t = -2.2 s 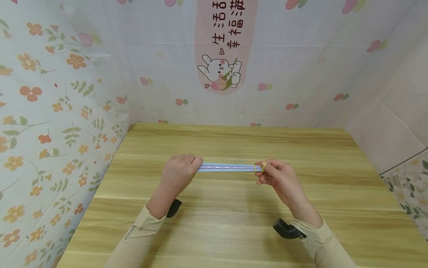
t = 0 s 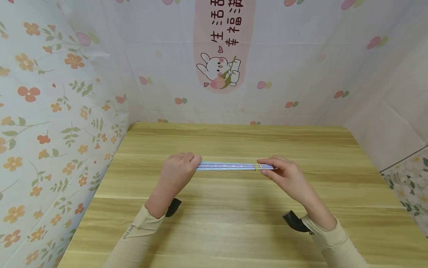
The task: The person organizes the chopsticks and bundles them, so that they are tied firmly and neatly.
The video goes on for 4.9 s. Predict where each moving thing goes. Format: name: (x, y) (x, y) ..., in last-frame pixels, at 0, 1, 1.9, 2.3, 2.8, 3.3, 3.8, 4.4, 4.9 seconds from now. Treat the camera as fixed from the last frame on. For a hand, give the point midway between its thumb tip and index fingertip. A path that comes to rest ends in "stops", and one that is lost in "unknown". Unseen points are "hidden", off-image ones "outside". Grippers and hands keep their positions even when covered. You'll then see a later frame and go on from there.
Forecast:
right hand: (263, 169) (252, 175) (257, 172) (258, 175) (256, 174) (253, 173) (248, 171) (248, 169) (255, 172)

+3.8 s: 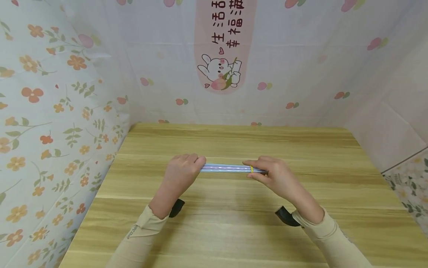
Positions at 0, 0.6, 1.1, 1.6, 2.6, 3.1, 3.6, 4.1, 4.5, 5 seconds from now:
bundle of pale blue chopsticks: (226, 168) (226, 167) (226, 167) (227, 165) (227, 161) (228, 161) (228, 159) (228, 161) (226, 158) (228, 156)
yellow rubber band: (251, 169) (252, 168) (251, 168) (251, 166) (248, 162) (248, 161) (247, 159) (248, 162) (246, 160) (244, 157)
left hand: (196, 162) (196, 162) (196, 161) (196, 160) (198, 156) (199, 155) (199, 155) (199, 155) (198, 153) (200, 150)
right hand: (248, 172) (248, 170) (256, 172) (253, 169) (245, 163) (245, 161) (253, 163) (249, 165) (245, 161) (241, 158)

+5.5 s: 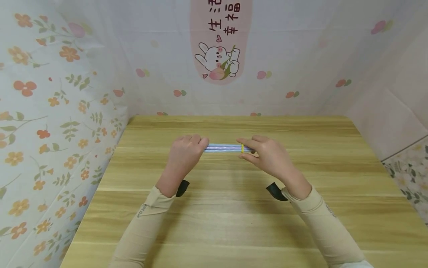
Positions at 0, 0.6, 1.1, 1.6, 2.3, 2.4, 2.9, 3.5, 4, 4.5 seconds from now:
yellow rubber band: (243, 148) (243, 146) (241, 146) (238, 146) (237, 145) (238, 145) (237, 145) stops
right hand: (241, 150) (245, 150) (241, 148) (237, 147) (238, 146) (240, 147) (239, 148) (233, 146) (229, 145) (238, 146)

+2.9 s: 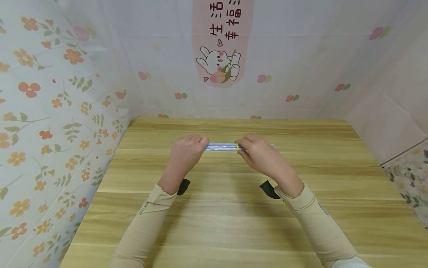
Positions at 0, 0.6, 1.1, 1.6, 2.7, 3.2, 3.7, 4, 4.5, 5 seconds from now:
right hand: (239, 150) (233, 148) (229, 147) (238, 148) (232, 149) (228, 146) (231, 145) (235, 147) (233, 148) (229, 149)

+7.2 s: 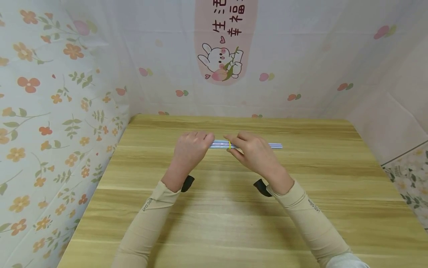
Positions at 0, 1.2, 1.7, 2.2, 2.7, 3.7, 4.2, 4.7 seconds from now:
bundle of pale blue chopsticks: (230, 144) (229, 143) (229, 143) (230, 144) (230, 144) (230, 150) (229, 154) (228, 157)
yellow rubber band: (229, 144) (227, 143) (228, 143) (227, 144) (230, 144) (229, 150) (228, 154) (227, 157)
left hand: (210, 139) (205, 139) (204, 139) (213, 148) (215, 145) (215, 151) (215, 154) (214, 157)
right hand: (228, 145) (237, 144) (249, 146) (249, 147) (250, 147) (247, 153) (246, 156) (243, 159)

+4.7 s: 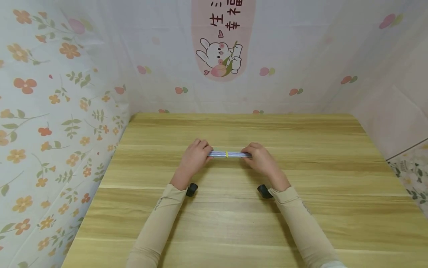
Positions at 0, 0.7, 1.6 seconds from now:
left hand: (214, 155) (215, 158) (215, 164)

